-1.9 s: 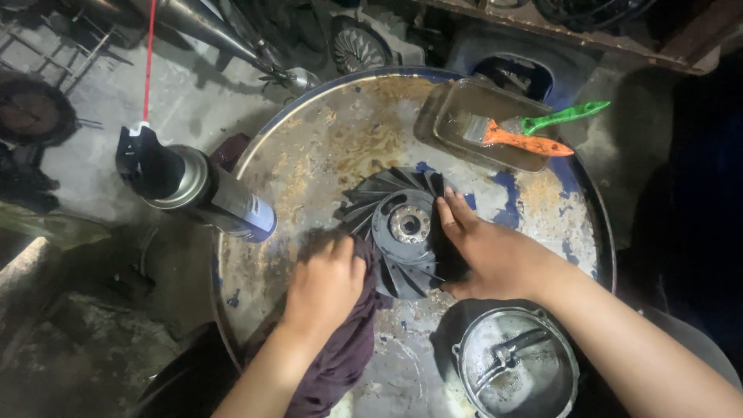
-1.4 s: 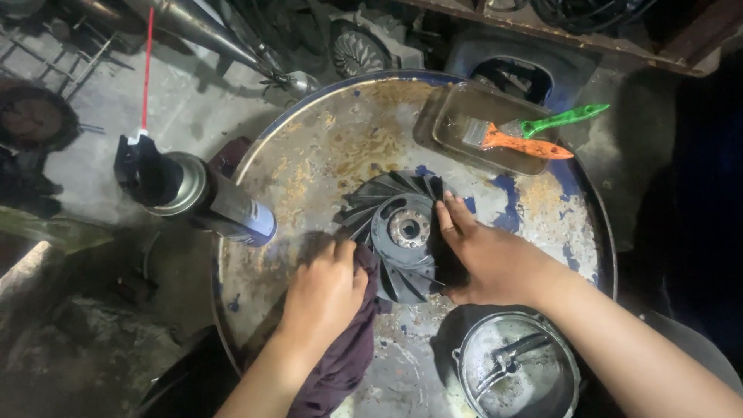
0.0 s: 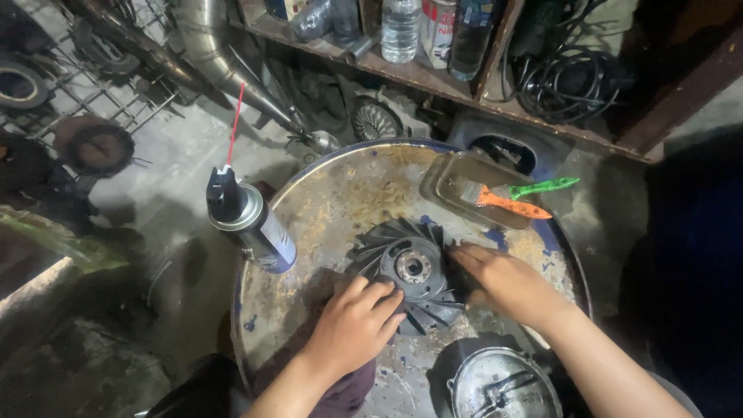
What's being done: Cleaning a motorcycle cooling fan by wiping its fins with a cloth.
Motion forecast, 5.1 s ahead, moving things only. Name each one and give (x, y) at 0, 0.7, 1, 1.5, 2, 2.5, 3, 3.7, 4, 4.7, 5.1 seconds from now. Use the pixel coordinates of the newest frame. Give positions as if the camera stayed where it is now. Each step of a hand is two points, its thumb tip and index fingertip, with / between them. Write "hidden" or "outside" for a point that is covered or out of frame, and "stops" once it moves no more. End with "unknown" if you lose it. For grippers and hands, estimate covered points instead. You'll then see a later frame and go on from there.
dark purple cloth: (351, 385) (349, 391) (351, 400) (357, 384) (355, 379) (358, 370) (358, 380) (353, 373) (355, 382) stops
left hand: (402, 314)/(400, 294) (398, 321)/(391, 301) (405, 320)/(403, 317) (410, 304)/(413, 298) (401, 297)/(407, 293) (391, 288)/(394, 286) (408, 291)/(413, 286) (399, 313)/(404, 313) (379, 316)/(399, 302) (397, 308)/(402, 295) (400, 319)/(404, 314)
right hand: (476, 304)/(454, 251) (478, 303)/(459, 255) (478, 304)/(455, 255) (452, 325)/(452, 250) (470, 301)/(447, 260) stops

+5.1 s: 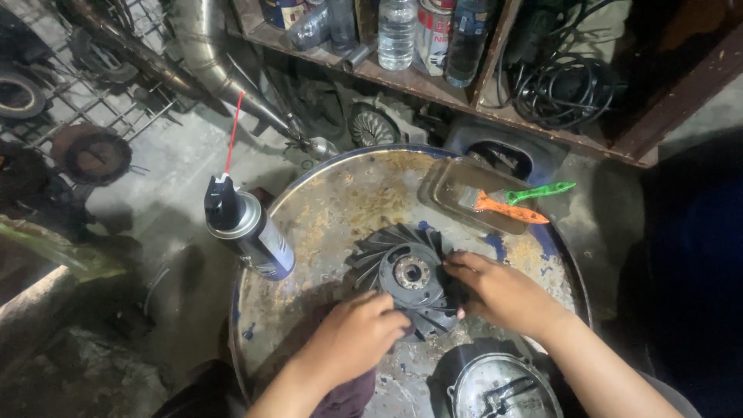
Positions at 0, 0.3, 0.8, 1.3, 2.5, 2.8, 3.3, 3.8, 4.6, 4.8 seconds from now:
dark purple cloth: (352, 392) (353, 391) (350, 402) (349, 381) (336, 372) (346, 377) (351, 376) stops
left hand: (397, 326)/(401, 320) (403, 322)/(402, 312) (410, 342)/(414, 340) (388, 314)/(383, 314) (368, 306)/(373, 299) (382, 304)/(384, 294) (390, 294)/(388, 282) (388, 290)/(390, 284) stops
right hand: (467, 307)/(443, 267) (465, 311)/(444, 267) (466, 312)/(445, 267) (465, 313)/(446, 268) (470, 308)/(454, 269) (463, 315)/(464, 277) (469, 312)/(462, 275) (471, 307)/(443, 249) (463, 322)/(444, 263) (468, 318)/(442, 261)

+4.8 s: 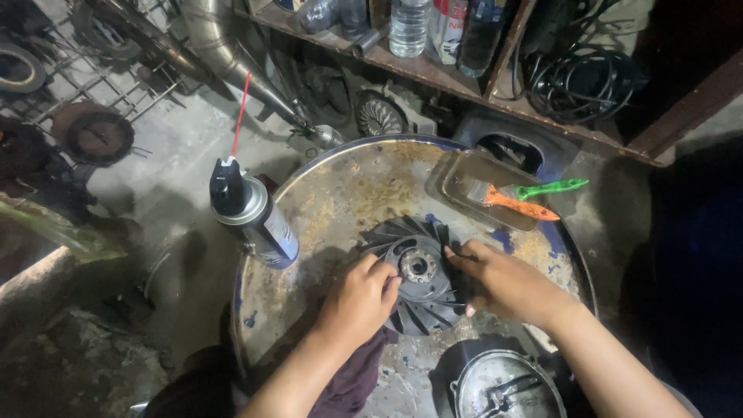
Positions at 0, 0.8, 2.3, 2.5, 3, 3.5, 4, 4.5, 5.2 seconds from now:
dark purple cloth: (355, 374) (354, 374) (354, 377) (354, 377) (355, 372) (354, 368) (356, 380) (357, 375) (340, 367)
left hand: (397, 280)/(393, 278) (394, 274)/(394, 276) (401, 283)/(404, 283) (409, 301)/(413, 299) (398, 284)/(402, 284) (396, 280)/(399, 279) (420, 303)/(421, 304) (411, 299)/(416, 300) (375, 304)/(378, 307)

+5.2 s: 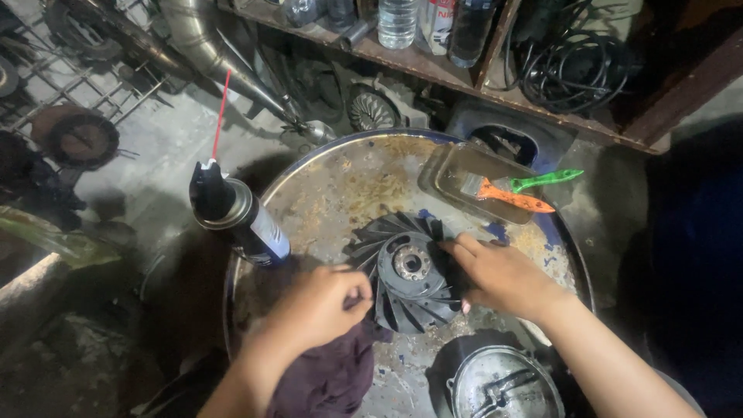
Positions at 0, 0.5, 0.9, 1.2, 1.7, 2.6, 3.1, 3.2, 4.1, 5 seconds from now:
dark purple cloth: (333, 369) (336, 374) (348, 374) (346, 368) (348, 385) (348, 377) (345, 371) (347, 377) stops
left hand: (367, 303)/(371, 306) (365, 317)/(365, 321) (385, 285)/(383, 276) (382, 282)/(387, 276) (414, 312)/(415, 316) (401, 301)/(401, 306) (387, 284)/(387, 285) (394, 291)/(394, 293) (396, 292)/(396, 292) (349, 300)/(366, 277)
right hand: (468, 303)/(444, 245) (473, 303)/(453, 253) (469, 306)/(450, 259) (470, 308)/(438, 252) (440, 336)/(430, 230) (440, 340)/(426, 233) (434, 346)/(430, 237) (434, 345)/(430, 238) (438, 337)/(429, 233) (439, 339)/(427, 235)

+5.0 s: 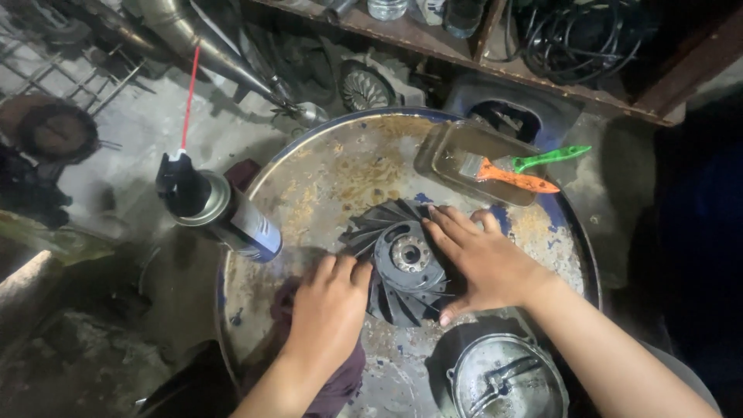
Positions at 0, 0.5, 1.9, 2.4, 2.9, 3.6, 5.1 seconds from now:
left hand: (344, 291)/(361, 267) (359, 292)/(353, 263) (365, 279)/(351, 277) (359, 287)/(356, 264) (366, 277)/(359, 258) (357, 287)/(355, 259) (402, 325)/(393, 277)
right hand: (439, 328)/(424, 220) (440, 324)/(423, 220) (440, 327)/(425, 222) (442, 325)/(425, 221) (442, 327)/(426, 222) (441, 325)/(424, 220) (460, 321)/(426, 223)

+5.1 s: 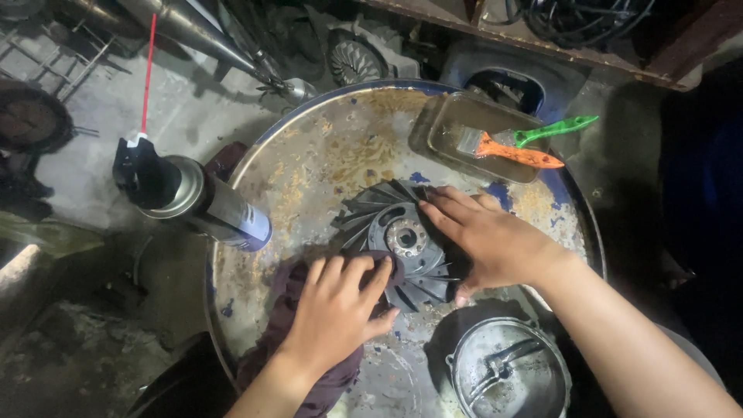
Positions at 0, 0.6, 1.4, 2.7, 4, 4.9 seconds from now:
dark purple cloth: (331, 366) (330, 361) (328, 355) (344, 356) (324, 304) (347, 328)
left hand: (399, 312)/(388, 264) (384, 299)/(378, 253) (355, 289)/(362, 242) (403, 271)/(411, 275) (421, 249)/(422, 247) (400, 225)/(412, 219)
right hand: (460, 305)/(422, 204) (466, 292)/(427, 205) (426, 314)/(433, 223) (438, 294)/(450, 229) stops

